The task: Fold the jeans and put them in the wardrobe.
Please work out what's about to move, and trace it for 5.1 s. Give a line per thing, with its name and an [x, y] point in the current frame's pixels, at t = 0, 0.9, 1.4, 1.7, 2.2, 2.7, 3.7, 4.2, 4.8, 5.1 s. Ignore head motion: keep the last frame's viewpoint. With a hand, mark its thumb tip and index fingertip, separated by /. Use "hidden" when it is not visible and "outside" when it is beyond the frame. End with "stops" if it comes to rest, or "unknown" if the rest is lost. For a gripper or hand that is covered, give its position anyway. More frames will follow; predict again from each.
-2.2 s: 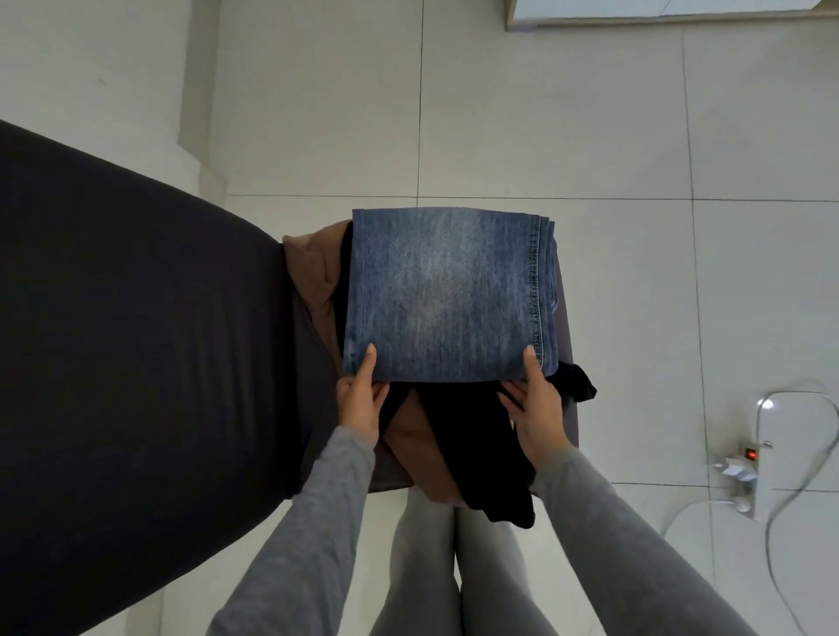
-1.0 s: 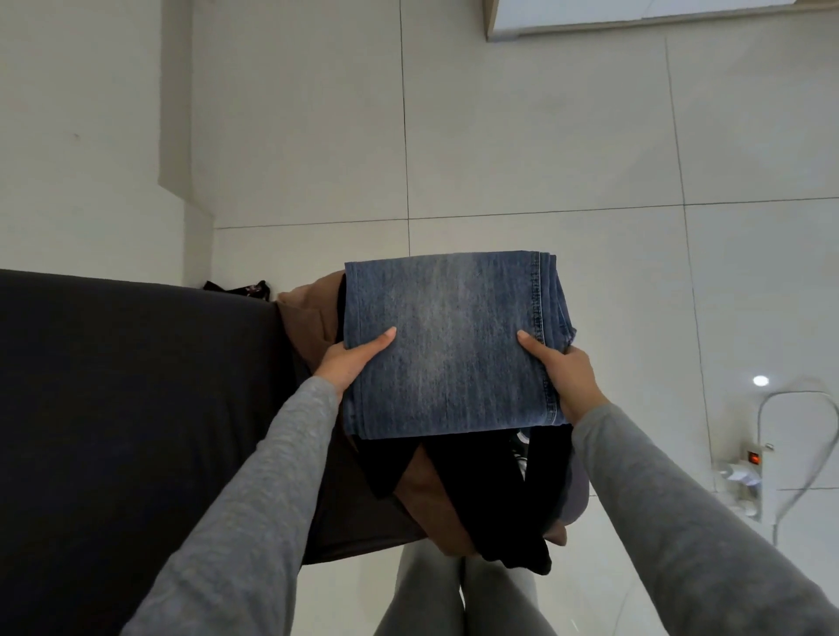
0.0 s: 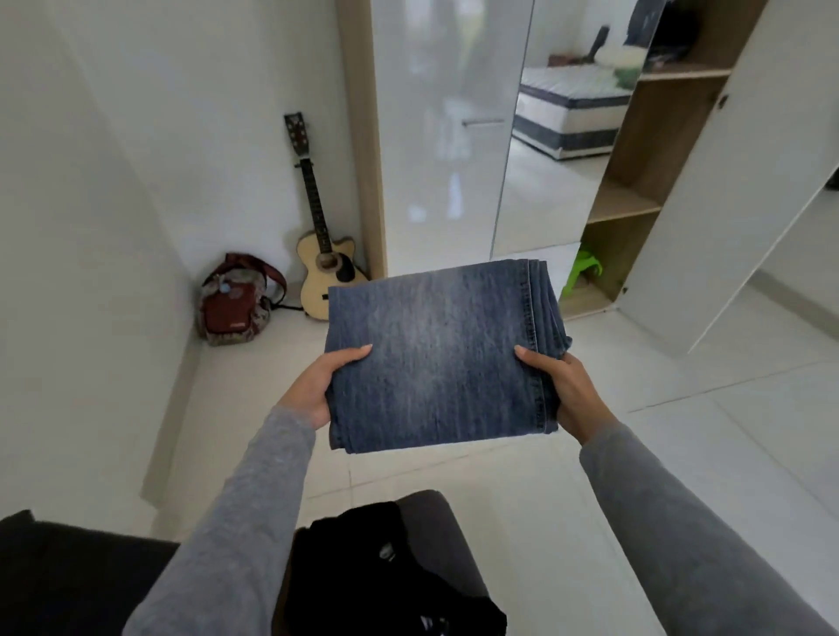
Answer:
folded blue jeans: [443, 357] outside [822, 117] [764, 78] [784, 69] [739, 85] [649, 145] [633, 152] [606, 161] [596, 162]
left hand: [376, 352]/[376, 352] [837, 183]/[782, 183] [720, 121]/[708, 122] [700, 89]/[686, 93] [721, 88]/[714, 86] [676, 120]/[669, 123] [616, 193]/[604, 201] [600, 188]/[586, 188] [576, 182]/[566, 178] [570, 179]/[561, 175]
right hand: [514, 351]/[515, 346] outside [832, 127]/[838, 124] [790, 95]/[797, 92] [797, 84]/[801, 81] [728, 116]/[728, 115] [625, 191]/[618, 198] [607, 188]/[601, 190] [588, 177]/[581, 178] [579, 176]/[575, 174]

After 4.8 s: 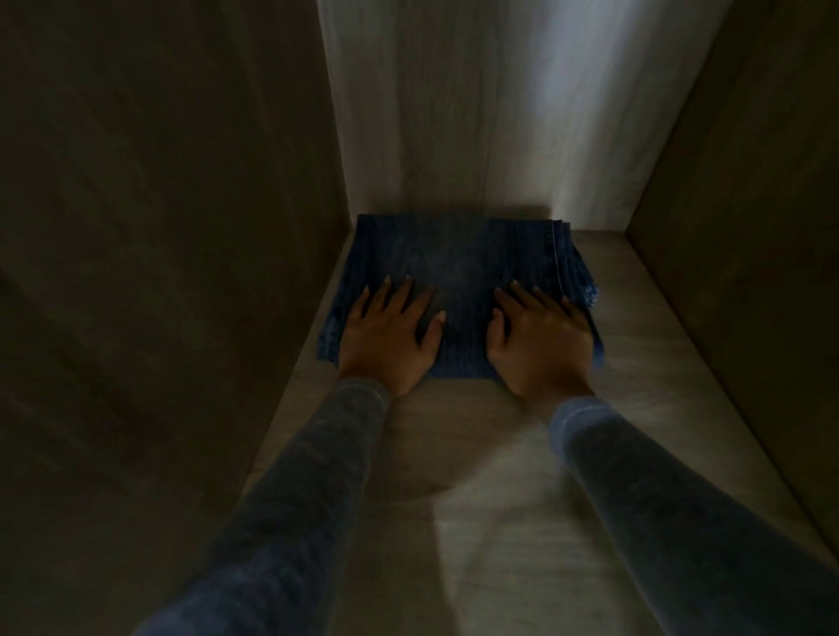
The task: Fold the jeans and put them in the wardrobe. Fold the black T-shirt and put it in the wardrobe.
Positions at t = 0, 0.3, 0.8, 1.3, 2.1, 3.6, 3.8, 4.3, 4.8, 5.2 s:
folded blue jeans: [461, 294] [451, 269] [441, 275] [430, 305] [430, 305] hidden hidden hidden hidden hidden
left hand: [438, 314]/[428, 282] [436, 290]/[428, 261] [423, 290]/[409, 262] [407, 427]/[396, 374] unknown
right hand: [497, 309]/[499, 290] [490, 285]/[492, 265] [486, 289]/[497, 277] [489, 425]/[501, 373] unknown

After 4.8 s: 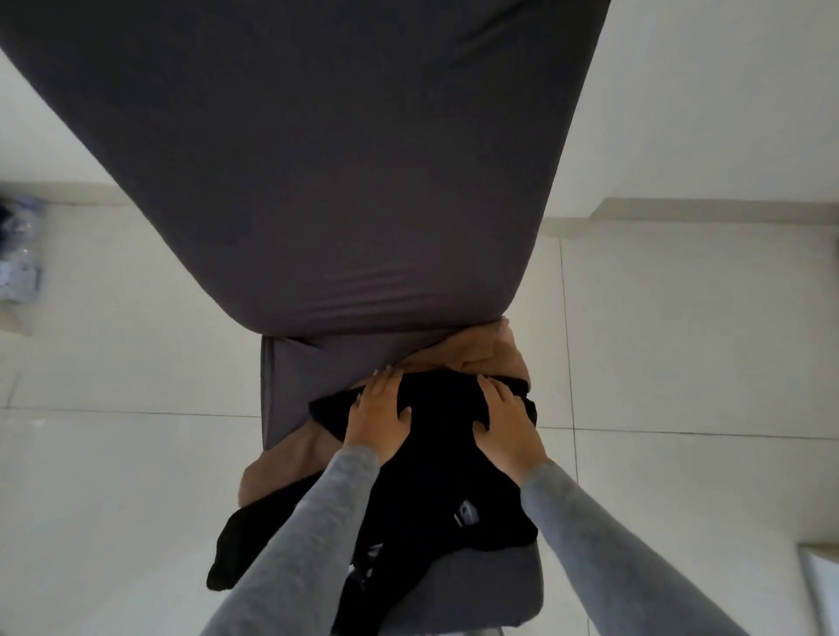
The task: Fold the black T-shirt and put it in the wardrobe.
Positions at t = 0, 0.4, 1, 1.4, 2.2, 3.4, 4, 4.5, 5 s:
black T-shirt with cat print: [426, 485] [427, 496] [390, 610] hidden hidden hidden hidden hidden hidden
left hand: [408, 404]/[398, 365] [399, 400]/[407, 395] [365, 465]/[370, 459] unknown
right hand: [477, 421]/[479, 377] [478, 439]/[479, 423] [482, 518]/[490, 509] unknown

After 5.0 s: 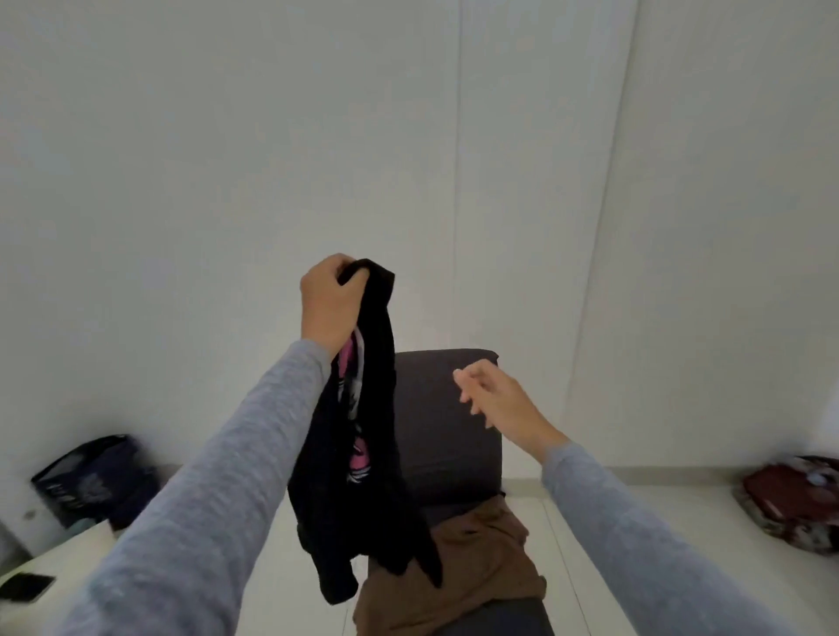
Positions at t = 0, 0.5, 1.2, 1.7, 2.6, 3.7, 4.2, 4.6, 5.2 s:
black T-shirt with cat print: [354, 433] [354, 572] outside outside outside [450, 560] [453, 582] [450, 601] [450, 601]
left hand: [359, 270]/[366, 277] [307, 281]/[318, 290] [219, 474]/[241, 467] outside outside [380, 501]/[382, 508] [393, 533]/[398, 519] [405, 569]/[427, 541] [375, 559]/[393, 535]
right hand: [454, 373]/[457, 387] [395, 484]/[404, 476] outside outside outside [501, 476]/[501, 489] [500, 519]/[497, 504] [498, 552]/[511, 552] outside

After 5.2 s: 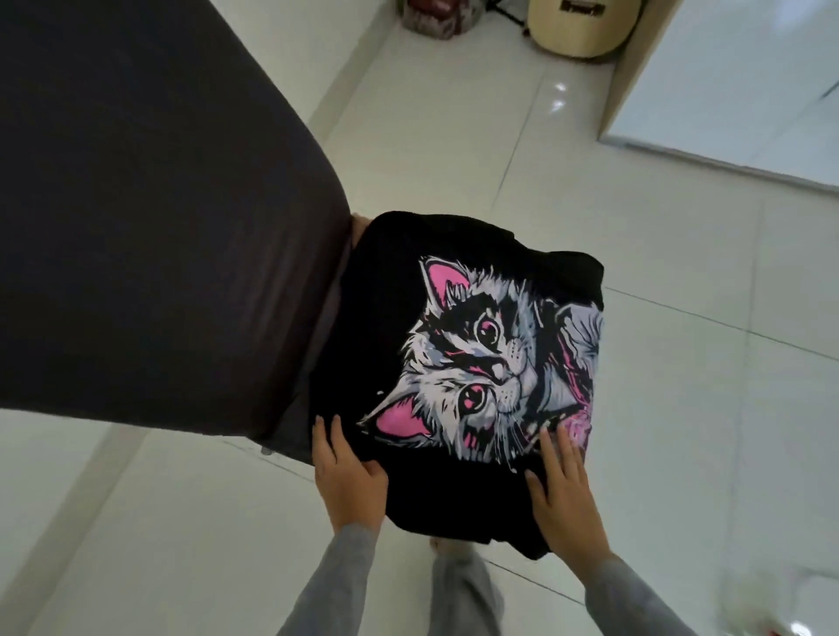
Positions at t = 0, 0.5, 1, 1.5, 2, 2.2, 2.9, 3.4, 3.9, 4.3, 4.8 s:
black T-shirt with cat print: [465, 367] [471, 371] [470, 379] [462, 389] [461, 389] [465, 388] [474, 329] [471, 330] [461, 323] [465, 313] [467, 320]
left hand: [362, 467]/[336, 421] [373, 480]/[374, 458] [359, 491]/[364, 471] [312, 501]/[320, 478] [327, 487]/[337, 479] [318, 464]/[329, 458] [372, 311]/[365, 299] [398, 346]/[390, 293] [425, 289]/[427, 271] [371, 325]/[376, 310] [406, 330]/[406, 308]
right hand: [528, 467]/[543, 427] [565, 507]/[551, 520] [558, 544]/[544, 531] [550, 551]/[545, 530] [582, 549]/[583, 547] [606, 529]/[615, 552] [581, 354]/[594, 354] [450, 372]/[461, 360] [483, 241]/[460, 235] [471, 333]/[452, 329] [467, 343]/[467, 337]

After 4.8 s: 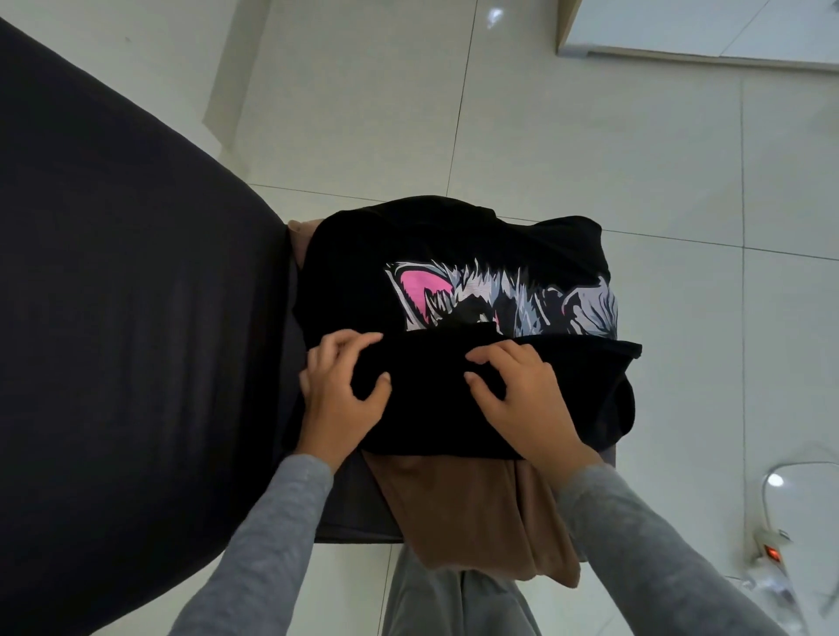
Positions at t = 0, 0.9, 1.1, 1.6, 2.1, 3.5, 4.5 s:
black T-shirt with cat print: [459, 334] [458, 333] [458, 332] [459, 329] [459, 331] [513, 330] [484, 348]
left hand: [389, 372]/[383, 339] [335, 347]/[334, 356] [349, 326]/[333, 359] [329, 325]/[331, 332] [413, 354]/[398, 327] [600, 324]/[571, 329] [657, 339]/[621, 327]
right hand: [468, 373]/[465, 360] [476, 349]/[486, 353] [484, 320]/[490, 339] [493, 332]/[504, 333] [554, 366]/[536, 331] [676, 338]/[672, 320] [669, 403]/[669, 398]

